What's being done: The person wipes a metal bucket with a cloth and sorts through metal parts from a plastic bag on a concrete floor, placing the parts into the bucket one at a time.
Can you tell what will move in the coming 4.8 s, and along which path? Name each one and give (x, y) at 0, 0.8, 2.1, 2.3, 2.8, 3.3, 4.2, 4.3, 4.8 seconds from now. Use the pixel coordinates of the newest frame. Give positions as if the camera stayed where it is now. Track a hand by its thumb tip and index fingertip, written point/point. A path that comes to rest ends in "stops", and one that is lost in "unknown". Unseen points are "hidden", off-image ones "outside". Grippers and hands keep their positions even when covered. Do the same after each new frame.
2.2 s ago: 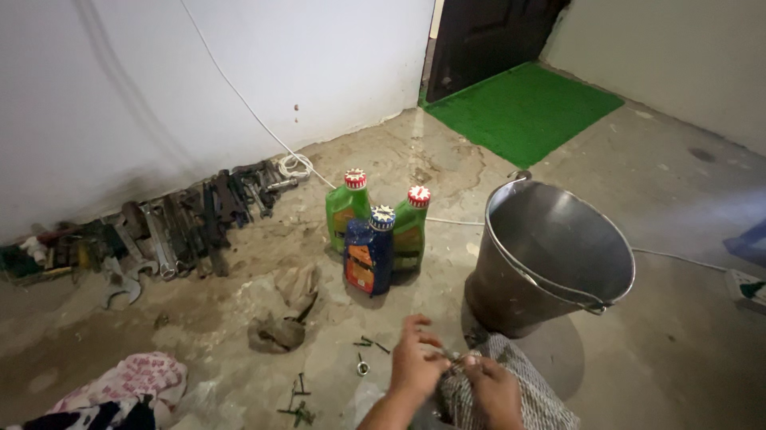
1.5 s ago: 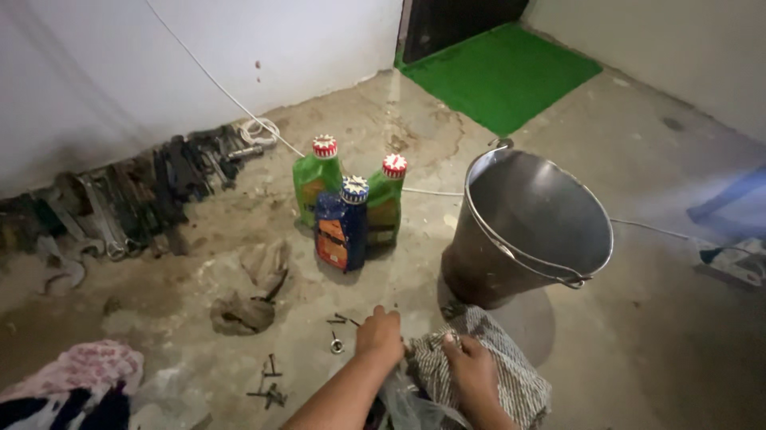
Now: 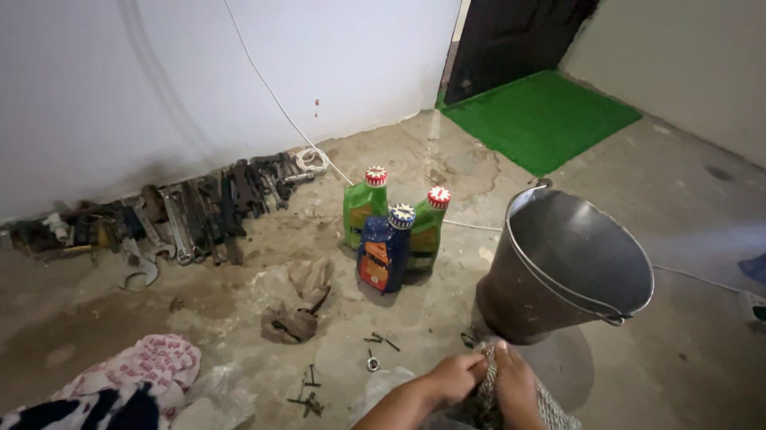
striped cloth: (533, 394) (523, 381) (516, 386) (518, 388) (522, 390) (527, 394) (495, 380) stops
left hand: (488, 366)/(490, 369) (465, 345)/(458, 362) (378, 362)/(374, 363) (390, 368)/(377, 354) (393, 342)/(391, 344) (471, 333)/(475, 340) (398, 306)/(392, 318) (409, 336)/(406, 334) (407, 352)/(404, 348)
right hand: (502, 343)/(490, 352) (466, 369)/(478, 356) (464, 362)/(476, 362) (463, 365)/(471, 365) (461, 363)/(465, 363) (478, 344)/(478, 333) (487, 355)/(492, 358) (484, 355)/(490, 351) (476, 360)/(482, 367)

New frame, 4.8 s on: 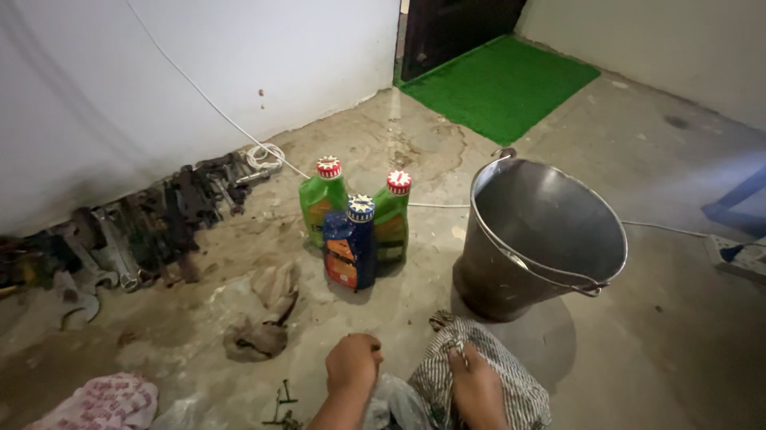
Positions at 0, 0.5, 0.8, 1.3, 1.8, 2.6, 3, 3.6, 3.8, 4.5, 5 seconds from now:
striped cloth: (479, 373) (477, 381) (493, 382) (477, 386) (487, 390) (463, 384) (467, 385) (466, 377) (457, 374) (478, 376) (476, 387)
dark bolt: hidden hidden (431, 323) (429, 324) (440, 330) (324, 318) hidden hidden hidden hidden hidden
dark bolt: (349, 363) (349, 363) (349, 363) (349, 363) (349, 363) (349, 363) (353, 357) (358, 349) (369, 331) (437, 322) (442, 342)
left hand: (380, 356)/(377, 351) (389, 322)/(389, 332) (431, 322)/(432, 329) (424, 321)/(429, 324) (438, 325)/(436, 328) (317, 295)/(334, 288) (372, 362)/(369, 354) (370, 351)/(364, 348) (393, 320)/(389, 319) (440, 316)/(440, 315) (445, 329)/(433, 327)
right hand: (453, 353)/(461, 358) (463, 331)/(473, 330) (446, 333)/(447, 335) (460, 329)/(458, 331) (437, 343)/(442, 333) (437, 336)/(446, 330) (435, 342)/(445, 341) (440, 341)/(447, 338) (453, 331)/(455, 333) (442, 328)/(443, 323) (434, 343)/(441, 337)

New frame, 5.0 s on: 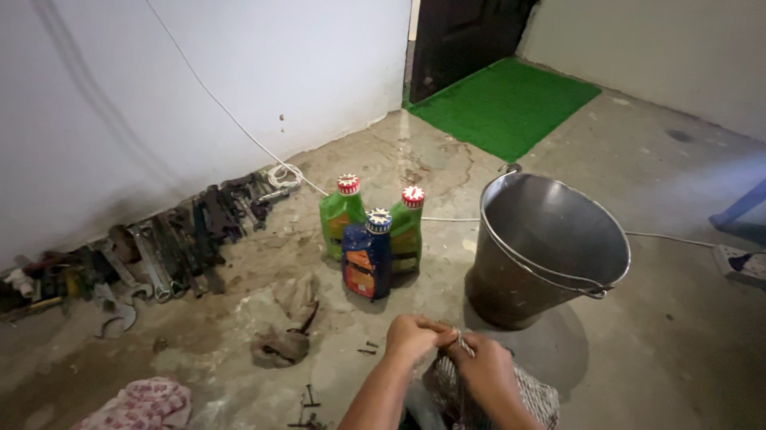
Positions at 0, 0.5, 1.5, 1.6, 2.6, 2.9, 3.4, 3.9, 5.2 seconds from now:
short dark bolt: (366, 351) hidden hidden (368, 336) (450, 326) (446, 335) (408, 309) hidden hidden
left hand: (457, 333)/(446, 332) (353, 301)/(368, 307) (366, 343)/(365, 338) (363, 341)/(362, 337) (452, 328)/(446, 335) (450, 332)/(441, 344) (405, 305)/(405, 314) (380, 330)/(378, 331) (390, 347)/(388, 347)
right hand: (448, 344)/(454, 340) (456, 342)/(469, 335) (457, 344)/(471, 337) (458, 345)/(472, 339) (457, 330)/(461, 325) (453, 343)/(461, 337) (455, 343)/(463, 346) (455, 344)/(467, 348) (453, 344)/(465, 340)

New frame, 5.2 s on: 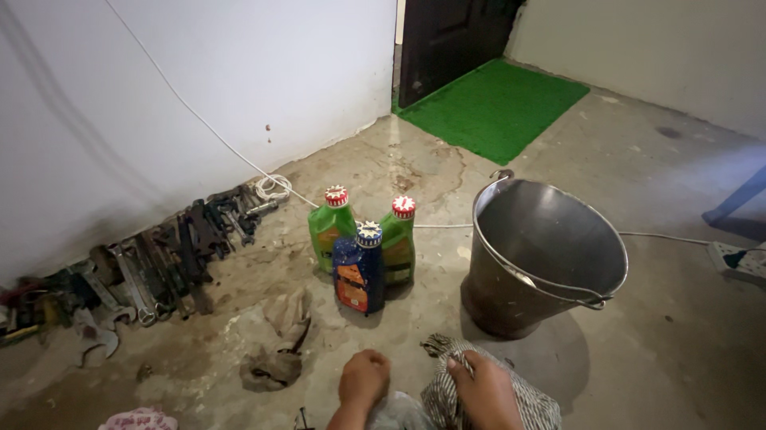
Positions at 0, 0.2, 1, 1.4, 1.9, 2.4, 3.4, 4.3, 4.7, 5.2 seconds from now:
striped cloth: (488, 389) (485, 389) (485, 396) (483, 389) (490, 391) (497, 397) (493, 403) (493, 413) stops
clear plastic bag of metal parts: (401, 413) (401, 413) (401, 413) (401, 413) (401, 413) (401, 413) (401, 413) outside outside outside
left hand: (385, 365)/(383, 364) (367, 374)/(375, 364) (384, 357)/(382, 360) (435, 352)/(439, 359) (413, 342)/(416, 339) (440, 349)/(436, 350) (419, 342)/(410, 359) outside (380, 429)/(372, 420) outside/(416, 429)
right hand: (451, 361)/(463, 356) (451, 364)/(463, 360) (454, 359)/(464, 369) (465, 353)/(457, 361) (427, 365)/(433, 341) (446, 369)/(445, 352) (434, 370)/(439, 357) (440, 364)/(446, 349) (436, 374)/(443, 354) (416, 424)/(425, 392)

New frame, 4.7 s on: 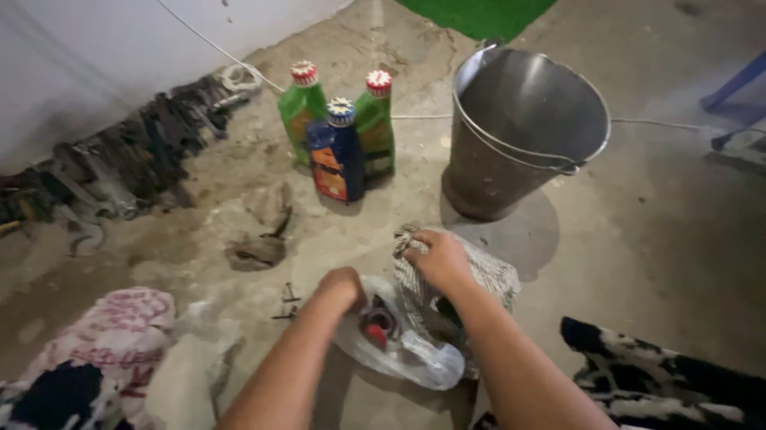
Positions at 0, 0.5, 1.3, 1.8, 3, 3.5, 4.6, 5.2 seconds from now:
striped cloth: (461, 284) (461, 281) (477, 288) (474, 289) (459, 293) (465, 292) (441, 285) (445, 285)
clear plastic bag of metal parts: (395, 338) (398, 353) (392, 323) (382, 334) stops
bunch of dark bolts: (290, 322) (290, 322) (290, 322) (290, 322) (290, 322) (296, 316) (316, 271) (369, 271)
left hand: (359, 307)/(351, 300) (389, 320)/(390, 304) (369, 331)/(372, 310) (366, 292)/(380, 284) (376, 284)/(380, 254) (308, 293)/(292, 275) (328, 257)/(326, 254) (357, 264)/(358, 251)
right hand: (406, 253)/(415, 236) (385, 295)/(397, 270) (433, 273)/(430, 240) (428, 272)/(430, 239) (425, 259)/(437, 232) (419, 256)/(418, 230) (392, 239)/(394, 225) (378, 276)/(368, 258)

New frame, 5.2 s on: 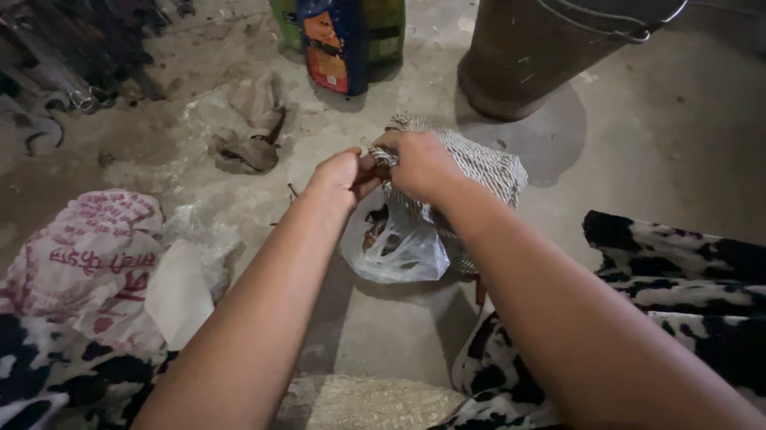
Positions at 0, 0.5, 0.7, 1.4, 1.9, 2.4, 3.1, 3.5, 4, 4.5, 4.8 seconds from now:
bunch of dark bolts: (373, 167) (372, 146) (364, 140) (379, 221) hidden hidden hidden hidden hidden hidden hidden
pair of dark bolts: (293, 209) (293, 209) (293, 209) (293, 209) (293, 209) (302, 213) (372, 144) (393, 136) (408, 116) (400, 129) (386, 218)
left hand: (360, 160)/(360, 145) (359, 141)/(357, 127) (358, 127)/(359, 114) (380, 205)/(382, 197) (303, 229)/(301, 181) (303, 221)/(298, 203) (370, 148)/(360, 141) (385, 136)/(391, 133) (401, 124)/(399, 109) (396, 119)/(396, 127) (393, 213)/(381, 216)
right hand: (388, 168)/(376, 146) (420, 140)/(412, 117) (472, 111)/(464, 84) (456, 116)/(457, 95) (437, 125)/(441, 105) (437, 130)/(440, 108) (398, 117)/(418, 133) (400, 140)/(399, 118) (410, 113)/(429, 120) (425, 101)/(442, 127) (472, 97)/(480, 121)

